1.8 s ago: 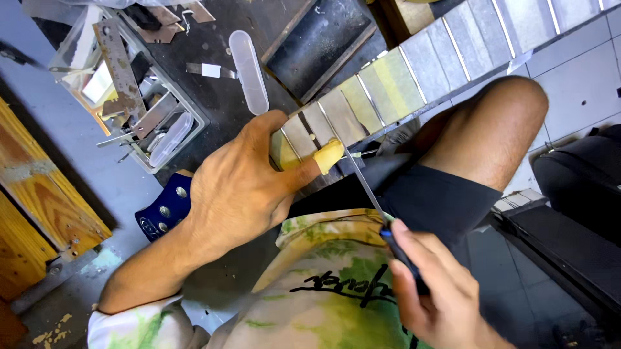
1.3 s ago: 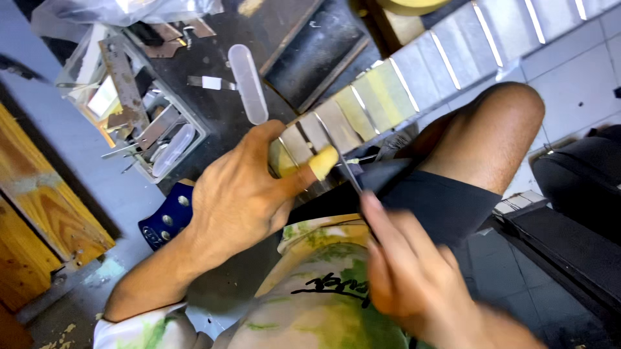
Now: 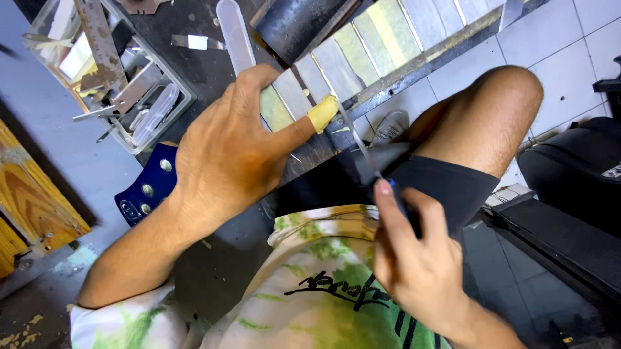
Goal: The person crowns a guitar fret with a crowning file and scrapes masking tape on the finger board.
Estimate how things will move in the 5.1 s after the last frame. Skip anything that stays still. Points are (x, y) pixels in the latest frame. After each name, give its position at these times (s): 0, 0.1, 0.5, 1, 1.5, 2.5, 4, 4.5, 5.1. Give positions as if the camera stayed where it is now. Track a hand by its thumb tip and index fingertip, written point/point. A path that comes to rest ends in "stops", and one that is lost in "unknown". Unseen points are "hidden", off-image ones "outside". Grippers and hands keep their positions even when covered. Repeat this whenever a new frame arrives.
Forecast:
crowning file with black and blue handle: (375, 171) (349, 122) (338, 105) (377, 173) (372, 178) (328, 82) (344, 106) (369, 155) (372, 163)
left hand: (269, 135)/(327, 101) (284, 130)/(326, 101) (313, 114)/(270, 83) (274, 138)/(314, 113) (300, 130)/(275, 86) (305, 118)/(267, 82) (293, 138)/(324, 97) (309, 131)/(295, 88) (295, 138)/(306, 97)
right hand: (389, 224)/(383, 188) (366, 189)/(364, 140) (353, 182)/(352, 123) (397, 222)/(394, 190) (395, 220)/(391, 189) (354, 166)/(354, 108) (368, 178)/(366, 119) (390, 212)/(390, 163) (390, 217)/(390, 174)

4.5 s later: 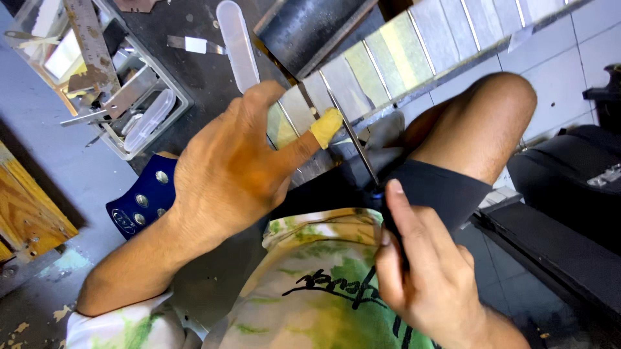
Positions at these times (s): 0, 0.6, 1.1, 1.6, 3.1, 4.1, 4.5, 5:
crowning file with black and blue handle: (373, 176) (375, 183) (376, 188) (363, 156) (369, 138) (386, 187) (345, 112) (356, 116)
left hand: (312, 147)/(298, 100) (297, 152)/(309, 111) (287, 152)/(318, 124) (310, 140)/(270, 87) (301, 138)/(313, 139) (283, 145)/(317, 129) (280, 155)/(318, 131) (289, 155)/(316, 117)
right hand: (391, 234)/(395, 187) (391, 238)/(393, 196) (396, 243)/(395, 200) (382, 214)/(379, 169) (387, 199)/(389, 149) (408, 240)/(407, 197) (365, 181)/(361, 123) (377, 176)/(377, 120)

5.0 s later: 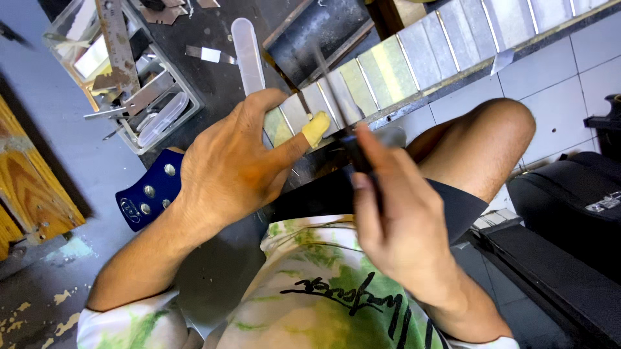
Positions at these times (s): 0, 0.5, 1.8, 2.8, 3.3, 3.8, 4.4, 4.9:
crowning file with black and blue handle: (344, 124) (377, 150) (370, 200) (341, 129) (336, 136) (390, 134) (339, 136) (337, 130)
left hand: (285, 158)/(311, 124) (300, 150)/(294, 88) (297, 142)/(325, 133) (279, 137)/(314, 125) (279, 150)/(323, 142) (288, 142)/(300, 139) (284, 143)/(310, 114) (285, 140)/(299, 133)
right hand: (361, 179)/(363, 128) (399, 205)/(406, 161) (379, 255)/(375, 220) (359, 200)/(346, 150) (368, 209)/(346, 164) (393, 209)/(402, 160) (354, 212)/(348, 154) (352, 196)/(346, 139)

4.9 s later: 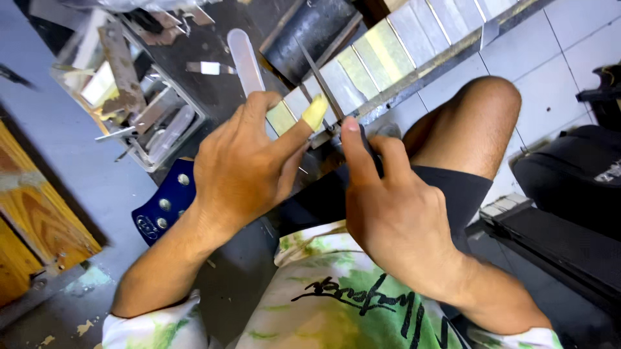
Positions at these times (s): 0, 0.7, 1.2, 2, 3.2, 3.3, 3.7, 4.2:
crowning file with black and blue handle: (341, 116) (370, 160) (361, 161) (354, 156) (406, 127) (409, 124) (413, 132) (419, 153)
left hand: (292, 132)/(305, 122) (288, 146)/(309, 121) (292, 142)/(301, 130) (288, 140)/(304, 129) (290, 133)/(293, 122) (290, 134)/(292, 125) (290, 133)/(289, 127) (277, 122)/(273, 101)
right hand: (363, 180)/(351, 123) (382, 229)/(384, 173) (382, 207)/(376, 174) (379, 209)/(374, 170) (349, 160)/(335, 119) (349, 157)/(335, 122) (351, 155)/(343, 116) (332, 175)/(321, 161)

